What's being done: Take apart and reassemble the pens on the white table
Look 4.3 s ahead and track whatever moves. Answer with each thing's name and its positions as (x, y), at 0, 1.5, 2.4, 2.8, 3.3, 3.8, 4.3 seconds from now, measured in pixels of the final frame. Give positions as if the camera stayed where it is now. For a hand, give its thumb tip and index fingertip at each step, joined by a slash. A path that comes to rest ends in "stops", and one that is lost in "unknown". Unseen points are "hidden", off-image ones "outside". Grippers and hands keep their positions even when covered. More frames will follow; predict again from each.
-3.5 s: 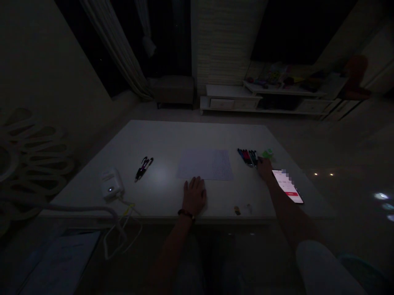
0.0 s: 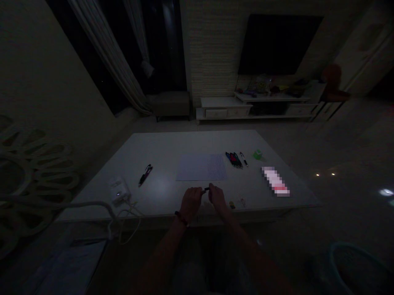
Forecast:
black pen grip section: (207, 188) (207, 190) (207, 188) (208, 188) (208, 187) (221, 181) (215, 181)
right hand: (210, 183)/(211, 196) (208, 187)/(209, 190) (207, 186)/(208, 189) (208, 187)/(208, 190) (210, 186)/(210, 187) (223, 183)/(223, 182) (212, 188)/(211, 188)

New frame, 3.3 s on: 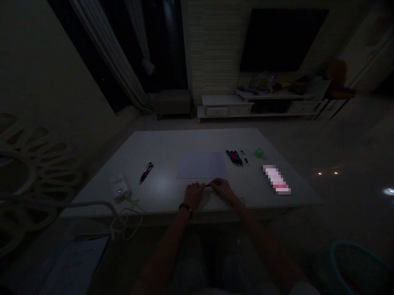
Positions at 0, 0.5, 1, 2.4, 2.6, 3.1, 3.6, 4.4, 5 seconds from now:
black pen grip section: (209, 185) (221, 179) (215, 180) stops
left hand: (202, 190)/(204, 186) (201, 190)/(204, 187) (202, 190)/(204, 188) (202, 191)/(205, 188) (201, 191)/(206, 187) (194, 192)/(195, 185) (194, 256)/(197, 244) (196, 190)/(198, 187) (192, 189)/(195, 186)
right hand: (210, 184)/(211, 185) (223, 181)/(223, 180) (212, 186)/(211, 185) (220, 185)/(220, 184) (228, 186)/(227, 185) (248, 201)/(246, 195) (240, 216)/(239, 212) (235, 190)/(234, 188) (224, 180)/(225, 176)

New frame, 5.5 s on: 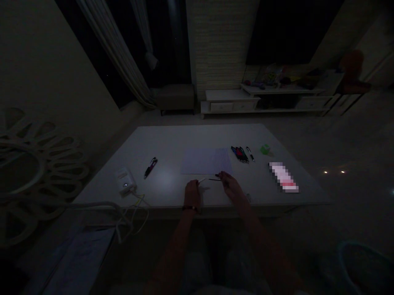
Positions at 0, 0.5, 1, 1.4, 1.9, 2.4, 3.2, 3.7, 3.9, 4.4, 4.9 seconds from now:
clear-barrel pen with black clip: (201, 181) (202, 182) (202, 183) (202, 184) (200, 181) (201, 181) (202, 182) (203, 184) (204, 184) (198, 189) (197, 188)
thin pen ink refill: (215, 179) (212, 179) (207, 181) (207, 182) (215, 180) (215, 179) (217, 179) (212, 182) (210, 183) stops
left hand: (197, 185)/(199, 183) (198, 185)/(200, 183) (199, 186)/(200, 184) (199, 186)/(200, 184) (197, 185)/(199, 182) (197, 186)/(200, 182) (198, 186)/(201, 183) (201, 188)/(204, 184) (203, 189)/(207, 184) (203, 189)/(205, 188) (203, 189)/(205, 187)
right hand: (222, 175)/(224, 173) (217, 176)/(217, 179) (208, 177)/(208, 180) (206, 180)/(206, 180) (223, 181)/(222, 181) (224, 180)/(222, 181) (226, 179)/(223, 179) (221, 181)/(218, 181) (215, 182)/(212, 183) (218, 182)/(216, 179) (220, 179)/(219, 179)

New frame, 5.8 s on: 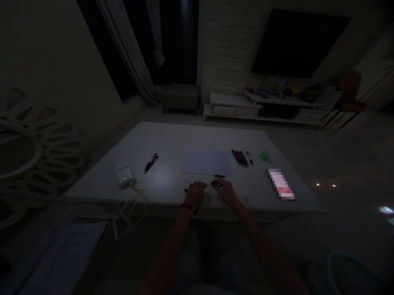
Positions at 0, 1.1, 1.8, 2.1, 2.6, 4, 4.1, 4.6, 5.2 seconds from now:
clear-barrel pen with black clip: (196, 188) (197, 188) (196, 188) (196, 187) (197, 187) (203, 186) (204, 185) (205, 186) (207, 187)
black pen grip section: (219, 176) (219, 176) (219, 176) (219, 182) (212, 185) (207, 185) stops
right hand: (213, 185)/(211, 184) (207, 185)/(207, 183) (221, 177)/(220, 176) (221, 184)/(219, 182) (214, 186)/(211, 184) (210, 185)/(209, 185) (209, 184)/(209, 185) (210, 183)/(212, 192) (212, 183)/(214, 191)

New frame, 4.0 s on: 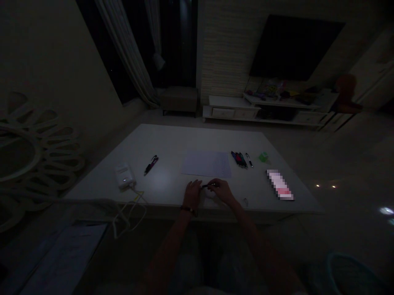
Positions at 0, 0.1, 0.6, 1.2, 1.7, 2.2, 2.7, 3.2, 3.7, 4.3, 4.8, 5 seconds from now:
clear-barrel pen with black clip: (203, 187) (203, 186) (205, 187) (206, 188) (207, 188) (207, 189) (209, 191) (237, 186) (236, 165) (222, 153) (225, 157) (225, 157)
black pen grip section: (206, 186) (206, 185) (207, 187) (209, 187) (209, 188) (210, 188) (212, 192) (229, 192) (229, 168) (218, 153) (219, 157) (219, 158)
left hand: (200, 189)/(203, 183) (201, 190)/(204, 185) (203, 190)/(205, 187) (204, 190)/(205, 189) (204, 192)/(206, 189) (205, 192)/(205, 190) (207, 194)/(209, 191) (200, 183)/(200, 173) stops
right hand: (209, 186)/(209, 186) (208, 185)/(209, 186) (210, 184)/(212, 193) (211, 184)/(213, 192) (211, 185)/(214, 193) (211, 185)/(215, 195) (210, 191)/(212, 196) (230, 188)/(228, 189) (247, 155)/(237, 157) (228, 146)/(221, 151) (219, 155)/(217, 158) (219, 157)/(217, 160)

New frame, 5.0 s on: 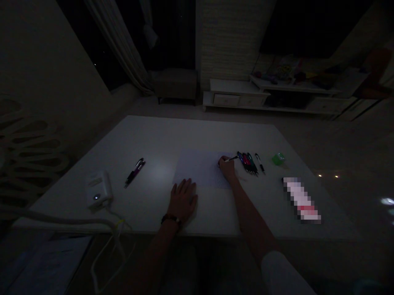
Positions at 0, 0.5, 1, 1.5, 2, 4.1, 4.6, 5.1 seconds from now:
clear-barrel pen with black clip: (229, 160) (227, 160) (255, 159) (254, 163) stops
dark pen with black grip: hidden hidden hidden hidden (137, 169) (214, 218) (209, 219) (208, 215)
left hand: (196, 196)/(196, 185) (195, 197)/(196, 185) (195, 195)/(196, 184) (195, 196)/(195, 185) (134, 173)/(131, 172) (209, 221)/(209, 217) (204, 219)/(205, 215) (202, 218)/(203, 214)
right hand: (221, 160)/(219, 163) (220, 160)/(219, 164) (250, 161)/(255, 153) (262, 169)/(262, 166) (260, 199)/(258, 194) (224, 212)/(222, 226) (216, 220)/(216, 221) (215, 219)/(214, 214)

